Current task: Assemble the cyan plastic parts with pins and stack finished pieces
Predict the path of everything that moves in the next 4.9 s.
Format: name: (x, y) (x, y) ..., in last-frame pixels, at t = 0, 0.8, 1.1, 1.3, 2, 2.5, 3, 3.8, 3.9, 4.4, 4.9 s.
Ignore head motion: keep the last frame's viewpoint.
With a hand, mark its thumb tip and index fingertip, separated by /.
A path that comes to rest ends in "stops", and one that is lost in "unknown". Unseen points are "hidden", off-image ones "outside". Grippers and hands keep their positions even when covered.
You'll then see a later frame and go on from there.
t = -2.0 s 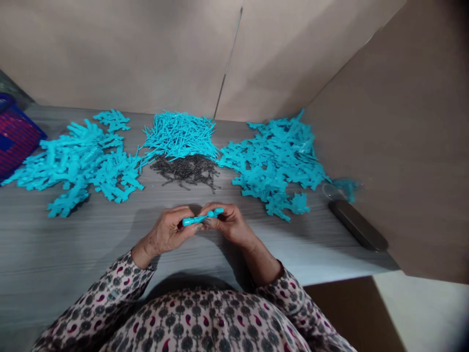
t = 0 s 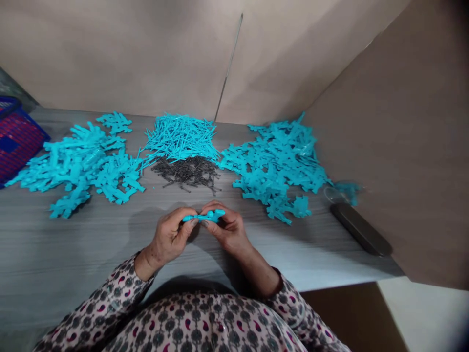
assembled cyan toy gun: (204, 217) (207, 215) (205, 217) (201, 214) (209, 218) (209, 219) (202, 212) (200, 214) (200, 213) (203, 210) (205, 207)
left hand: (195, 220)/(199, 220) (199, 220)/(201, 216) (196, 218)/(199, 215) (192, 215)/(195, 213) (196, 221)/(196, 218) (197, 221)/(195, 221) (194, 216)/(191, 208) (194, 217)/(191, 208) (194, 217)/(192, 209) (193, 209)/(188, 218) (196, 214)/(193, 209)
right hand: (202, 221)/(201, 220) (205, 219)/(203, 219) (204, 218)/(201, 216) (203, 217)/(200, 209) (201, 220)/(201, 219) (201, 223)/(201, 224) (207, 220)/(206, 207) (210, 215)/(206, 218) (209, 214)/(207, 216) (216, 209)/(210, 197) (209, 213)/(207, 209)

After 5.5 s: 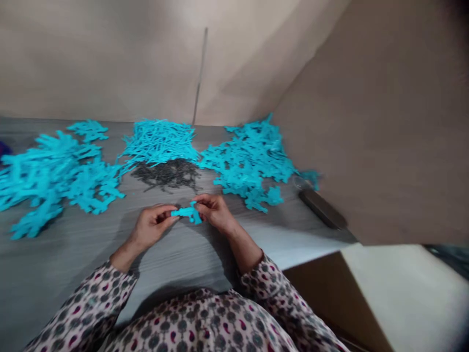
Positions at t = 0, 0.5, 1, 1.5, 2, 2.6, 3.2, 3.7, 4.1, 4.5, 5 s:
assembled cyan toy gun: (188, 212) (286, 232) (295, 230) stops
cyan toy gun half shell: hidden hidden (252, 200) (188, 225) (175, 214) (173, 213) (179, 212) (184, 210) stops
cyan toy gun half shell: hidden hidden hidden (190, 210) (183, 205) (184, 199) (217, 192) (216, 191) stops
cyan toy gun cover half: hidden hidden hidden hidden hidden hidden hidden (115, 196) (123, 199) (134, 198) (139, 199)
left hand: (178, 217)/(177, 210) (173, 213)/(173, 210) (173, 213)/(175, 212) (170, 217)/(181, 208) (174, 217)/(176, 209) (161, 214)/(169, 208) (166, 214)/(172, 211) (113, 199)/(120, 193) (124, 200)/(128, 195) (135, 199)/(136, 197) (143, 199)/(142, 197)
right hand: (193, 205)/(194, 204) (293, 225)/(283, 224) (260, 213)/(257, 208) (207, 222)/(196, 223) (193, 196)/(189, 192) (195, 206)/(190, 201) (228, 198)/(221, 191) (199, 191)/(191, 188) (198, 187)/(191, 188) (193, 159)/(190, 159) (187, 152)/(184, 155)

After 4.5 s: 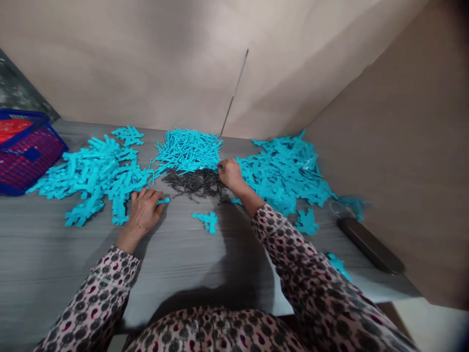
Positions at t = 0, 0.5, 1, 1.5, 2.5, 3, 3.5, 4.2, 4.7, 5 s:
thin cyan plastic pin: hidden hidden (222, 172) (198, 205) (226, 205) (237, 206) (236, 208) (233, 208) (230, 205) (226, 203)
left hand: (163, 203)/(163, 200) (170, 204)/(169, 201) (171, 201)/(170, 197) (197, 217)/(197, 221) (212, 204)/(214, 204) (219, 202)/(223, 202) (222, 202)/(225, 205) (214, 202)/(225, 202) (210, 201)/(226, 192) (206, 200)/(219, 187)
right hand: (220, 170)/(217, 169) (214, 162)/(211, 164) (219, 175)/(217, 177) (204, 218)/(204, 214) (254, 210)/(249, 213) (250, 210)/(244, 213) (253, 214)/(247, 217) (248, 212)/(241, 215) (244, 211)/(236, 212) (239, 209)/(232, 210)

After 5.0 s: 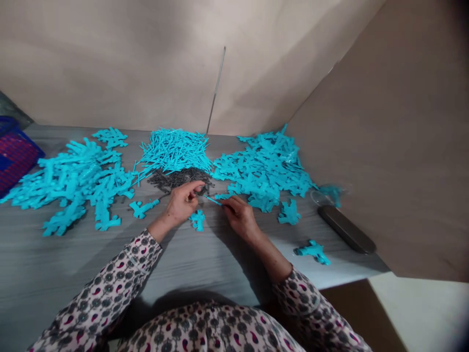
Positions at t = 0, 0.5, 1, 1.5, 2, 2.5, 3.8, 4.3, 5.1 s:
thin cyan plastic pin: (213, 200) (191, 201) (190, 206) (191, 205) (189, 207) (187, 208) (193, 205) (190, 211) (194, 211)
small dark metal spring: (201, 196) (176, 200) (177, 202) (177, 201) (176, 201) (177, 204) (184, 206) (185, 210) hidden
left hand: (192, 199)/(204, 185) (176, 202)/(176, 199) (180, 205)/(176, 197) (180, 202)/(179, 194) (179, 205)/(179, 197) (178, 207)/(180, 203) (182, 209)/(180, 208) (189, 209)/(185, 206) (194, 213)/(190, 212)
right hand: (225, 205)/(218, 207) (204, 202)/(199, 205) (201, 210)/(199, 215) (199, 210)/(199, 215) (199, 213)/(196, 215) (194, 215)/(196, 218) (197, 208)/(190, 207) (192, 213)/(191, 213) (198, 206)/(193, 205)

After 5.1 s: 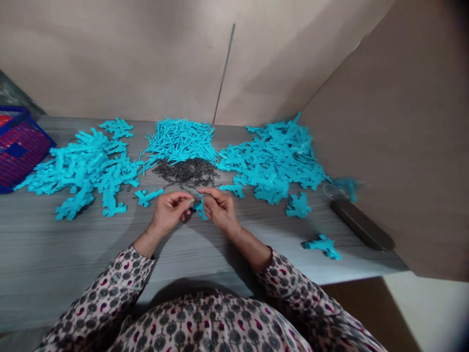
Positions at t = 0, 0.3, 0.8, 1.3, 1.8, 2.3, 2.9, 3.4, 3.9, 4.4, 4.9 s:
thin cyan plastic pin: (198, 199) (197, 197) (192, 207) (196, 205) (195, 207) (205, 205) (199, 204) hidden hidden hidden hidden
left hand: (198, 201)/(194, 201) (201, 202)/(199, 200) (200, 202)/(194, 203) (191, 208)/(194, 211) (190, 206)/(195, 210) (198, 207)/(203, 212) (186, 202)/(193, 198) (190, 204)/(194, 204) stops
right hand: (202, 194)/(197, 194) (201, 199)/(197, 194) (201, 192)/(199, 189) (204, 202)/(198, 203) (206, 207)/(206, 214) (212, 206)/(210, 213) (214, 202)/(213, 210) (214, 204)/(212, 210) stops

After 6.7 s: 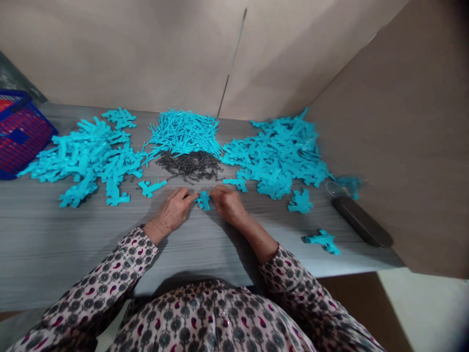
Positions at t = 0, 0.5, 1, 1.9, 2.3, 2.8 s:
right hand: (213, 196)/(211, 203) (213, 197)/(210, 202) (212, 196)/(209, 201) (213, 197)/(209, 202) (209, 204)/(198, 200) (203, 203)/(198, 204)

